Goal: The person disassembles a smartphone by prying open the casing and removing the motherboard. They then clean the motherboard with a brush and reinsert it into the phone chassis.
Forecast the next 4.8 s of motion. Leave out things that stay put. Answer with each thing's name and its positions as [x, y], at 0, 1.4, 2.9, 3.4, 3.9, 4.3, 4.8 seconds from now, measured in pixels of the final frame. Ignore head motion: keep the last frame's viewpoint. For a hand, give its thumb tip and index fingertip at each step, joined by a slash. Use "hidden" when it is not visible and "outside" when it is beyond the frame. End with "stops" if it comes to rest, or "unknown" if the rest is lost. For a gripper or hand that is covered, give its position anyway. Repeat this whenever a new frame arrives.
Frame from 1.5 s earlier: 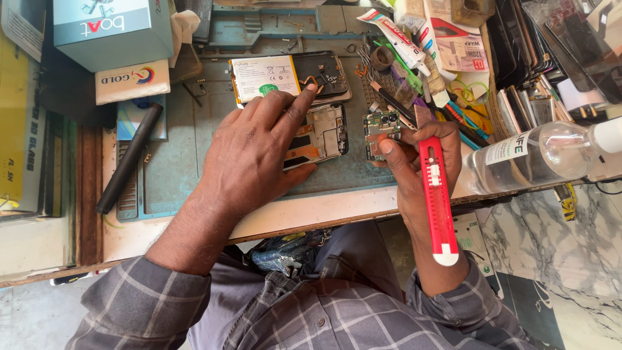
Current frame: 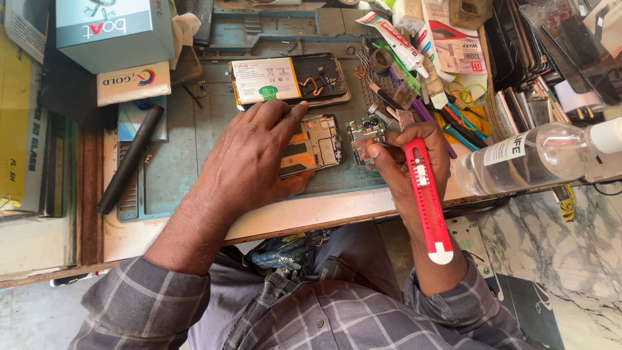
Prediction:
phone motherboard: [367, 139] [365, 140] [360, 139] [359, 140] [362, 137] [362, 138] [351, 132]
red utility knife: [425, 192] [421, 192] [416, 191] [415, 190] [416, 189] [416, 191] [411, 189]
left hand: [305, 175]/[302, 100] [301, 179]/[301, 103] [308, 175]/[304, 108] [308, 177]/[305, 110] [309, 176]/[308, 109] [309, 177]/[308, 110] [320, 187]/[312, 124]
right hand: [373, 149]/[401, 139] [373, 149]/[399, 138] [367, 149]/[393, 136] [366, 149]/[391, 137] [370, 148]/[395, 136] [371, 149]/[397, 137] [363, 146]/[388, 138]

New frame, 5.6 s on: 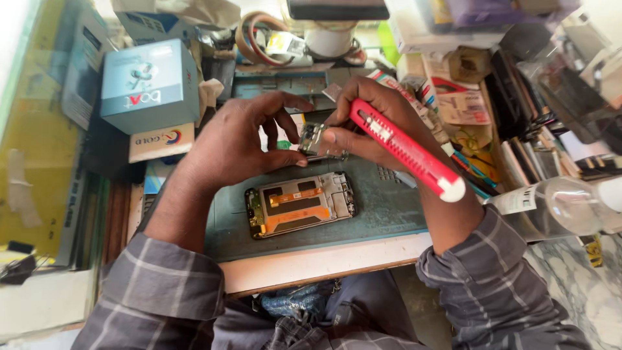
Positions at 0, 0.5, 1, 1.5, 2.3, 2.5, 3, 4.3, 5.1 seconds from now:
phone motherboard: [320, 140] [321, 156] [317, 152] [315, 146] [306, 137] [307, 137] [306, 140] [303, 129] [309, 133]
red utility knife: [400, 146] [411, 150] [410, 153] [415, 147] [415, 143] [414, 143] [411, 149] [429, 53] [395, 93]
left hand: [304, 165]/[309, 106] [298, 175]/[313, 134] [297, 167]/[311, 128] [293, 164]/[302, 119] [285, 158]/[286, 117] [284, 157]/[286, 117] [281, 152]/[290, 112] [286, 149]/[284, 110] [289, 155]/[287, 113]
right hand: [330, 135]/[345, 118] [331, 138]/[342, 127] [333, 139]/[352, 122] [344, 126]/[357, 117] [341, 128]/[355, 115] [339, 130]/[352, 117] [336, 140]/[347, 125] [400, 83]/[413, 95] [404, 116]/[418, 91]

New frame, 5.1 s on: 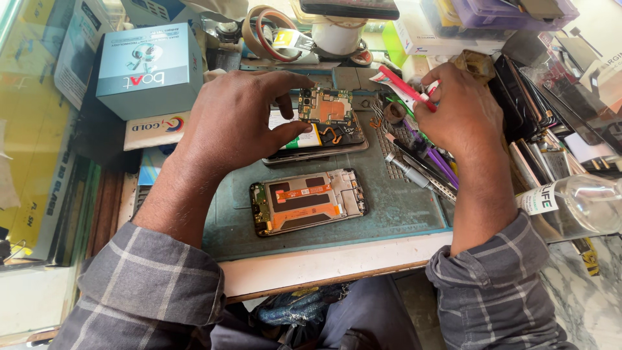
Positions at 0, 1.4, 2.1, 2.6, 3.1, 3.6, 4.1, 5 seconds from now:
phone motherboard: [326, 106] [333, 120] [319, 137] [321, 145] [327, 141] [323, 140] [320, 138] [315, 152]
red utility knife: [406, 87] hidden [374, 97] stops
clear spray bottle: [573, 205] [573, 205] [573, 205] [464, 232] [379, 207] [388, 207] [416, 225] [554, 199]
left hand: [303, 128]/[305, 84] [325, 143]/[317, 94] [313, 138]/[311, 139] [318, 143]/[313, 146] [318, 141]/[315, 142] [316, 139]/[311, 138] [313, 140]/[310, 140] [311, 149]/[310, 147]
right hand: [416, 109]/[430, 84] [349, 130]/[340, 91] [533, 181]/outside [419, 221]/[536, 153] [348, 204]/[372, 136] [354, 204]/[381, 131] [369, 212]/[417, 140] [533, 191]/outside

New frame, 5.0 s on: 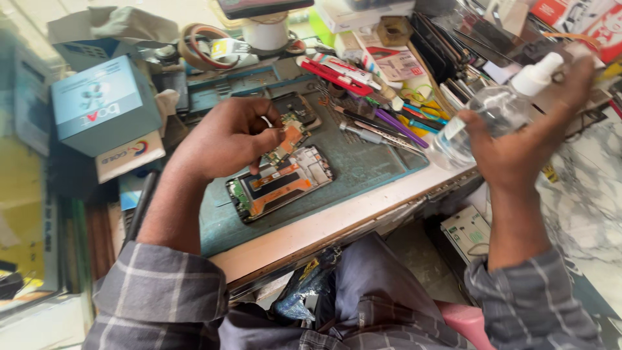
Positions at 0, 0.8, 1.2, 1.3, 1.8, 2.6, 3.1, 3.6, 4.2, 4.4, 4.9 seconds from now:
phone motherboard: [286, 140] [301, 134] [292, 141] [290, 143] [278, 152] [275, 133] [274, 136] [272, 138] [271, 141] [275, 136] [277, 136]
clear spray bottle: [489, 117] hidden hidden hidden hidden [480, 130] stops
purple toothbrush: [397, 126] hidden hidden hidden hidden [307, 111] [298, 131] [282, 146] [279, 146] [285, 138] [295, 127]
left hand: [281, 138]/[281, 137] [296, 131]/[292, 124] [294, 145]/[291, 143] [292, 148]/[290, 146] [273, 144]/[279, 136] [280, 120]/[276, 119] [281, 124]/[273, 119] [279, 127]/[274, 125] stops
right hand: [478, 117]/[570, 84] [318, 128]/[315, 122] unknown

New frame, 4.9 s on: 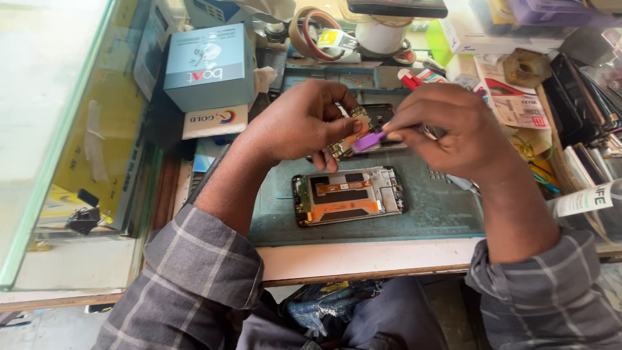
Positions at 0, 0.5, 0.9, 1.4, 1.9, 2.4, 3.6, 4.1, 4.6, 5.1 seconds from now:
purple toothbrush: [391, 132] [397, 125] [398, 124] [387, 132] [387, 135] [386, 136] [408, 124] [407, 128] [409, 126] [404, 134]
right hand: [376, 146]/[377, 135] [398, 132]/[403, 123] [392, 131]/[398, 123] [391, 135]/[395, 128] [390, 135]/[398, 128] [389, 138]/[395, 133] [390, 140]/[396, 133] [392, 144]/[397, 136] [394, 144]/[400, 137] [396, 148]/[399, 135]

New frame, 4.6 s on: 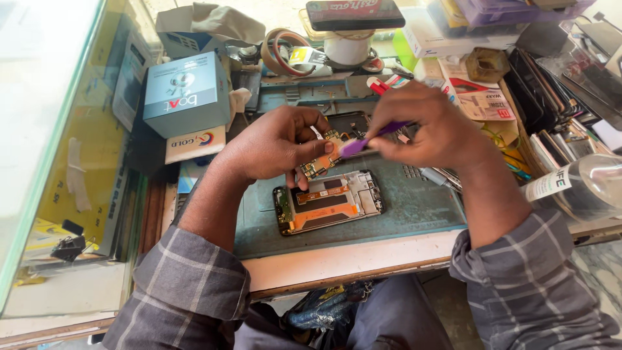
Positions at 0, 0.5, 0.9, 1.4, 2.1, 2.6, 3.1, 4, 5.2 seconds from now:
purple toothbrush: [379, 133] [374, 141] [366, 144] [372, 146] [372, 145] [369, 148] [366, 152] [353, 156] [384, 131]
right hand: [367, 151]/[371, 144] [369, 155]/[370, 143] [367, 158]/[364, 147] [370, 163]/[367, 150] [368, 162]/[366, 148] [369, 160]/[365, 148] [367, 161]/[365, 150] [360, 164]/[359, 154] [374, 147]/[377, 137]

